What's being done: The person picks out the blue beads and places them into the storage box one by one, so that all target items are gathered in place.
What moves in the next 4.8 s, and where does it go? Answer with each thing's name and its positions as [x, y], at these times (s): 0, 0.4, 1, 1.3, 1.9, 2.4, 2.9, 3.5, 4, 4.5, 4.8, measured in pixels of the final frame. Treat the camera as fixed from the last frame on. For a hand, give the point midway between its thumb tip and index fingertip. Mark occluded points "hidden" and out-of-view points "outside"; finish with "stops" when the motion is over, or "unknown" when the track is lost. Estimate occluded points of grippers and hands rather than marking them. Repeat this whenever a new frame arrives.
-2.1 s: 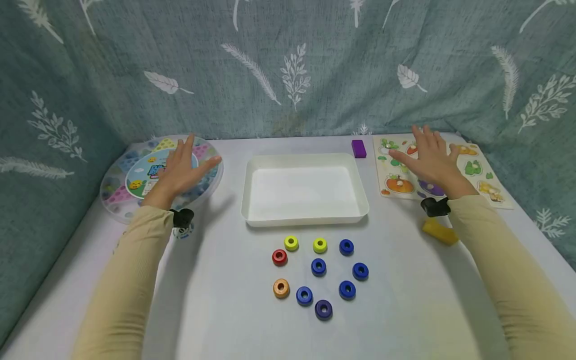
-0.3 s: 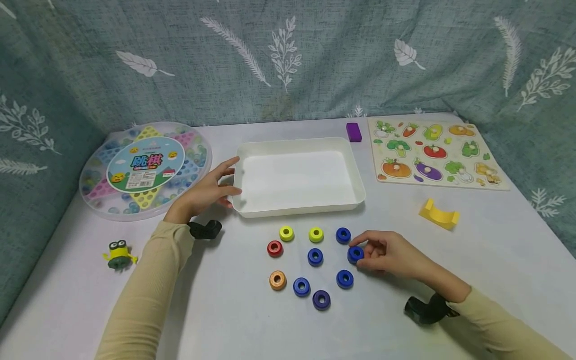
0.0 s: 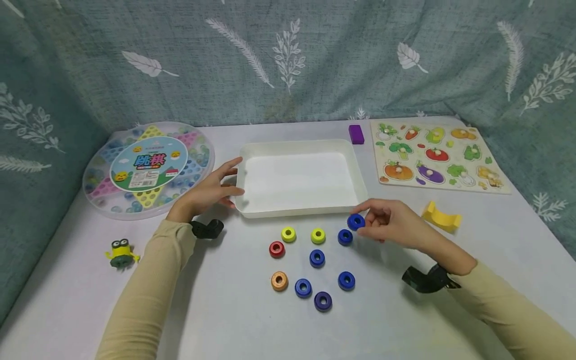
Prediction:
blue ring bead: [356, 222] [312, 151] [282, 157] [280, 162] stops
blue ring bead: [347, 281] [347, 281] [347, 281] [347, 281] [347, 281] [347, 281] [343, 283] [333, 223] [314, 149] [308, 159] [308, 161]
right hand: [346, 224] [303, 154] [273, 160] [272, 164] [296, 153] [337, 241] [334, 284] [324, 222] [304, 150] [300, 160] [300, 163]

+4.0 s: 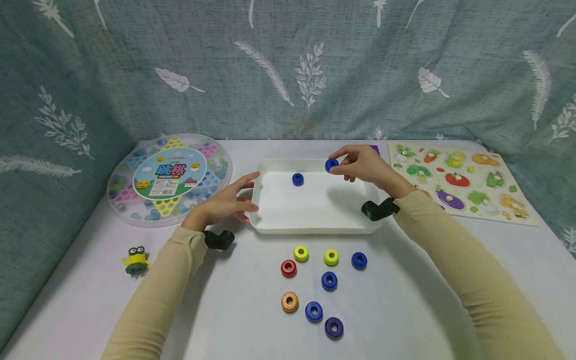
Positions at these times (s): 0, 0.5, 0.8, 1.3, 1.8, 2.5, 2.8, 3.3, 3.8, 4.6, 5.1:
blue ring bead: [332, 166] [325, 175] stops
blue ring bead: [359, 260] [359, 260] [359, 260] [359, 260] [359, 260] [359, 260] [359, 259] [329, 188] [278, 178] [276, 190] [276, 190]
right hand: [323, 167] [317, 176] [316, 178] [337, 168] [363, 233] [351, 260] [350, 257] [319, 190] [269, 179] [267, 191] [272, 176]

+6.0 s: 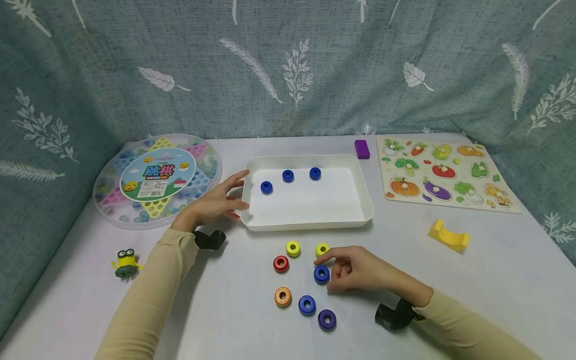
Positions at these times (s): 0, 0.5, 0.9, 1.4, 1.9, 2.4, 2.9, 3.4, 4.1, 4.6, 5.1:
blue ring bead: [321, 274] [321, 274] [315, 215] [325, 165] [331, 178] stops
blue ring bead: [307, 305] [307, 305] [307, 305] [307, 305] [307, 305] [307, 305] [307, 305] [307, 305] [303, 309] [302, 229] [302, 167]
right hand: [313, 275] [312, 274] [306, 216] [315, 166] [323, 179] [321, 174] [305, 244] [303, 292] [296, 308] [295, 231] [294, 168]

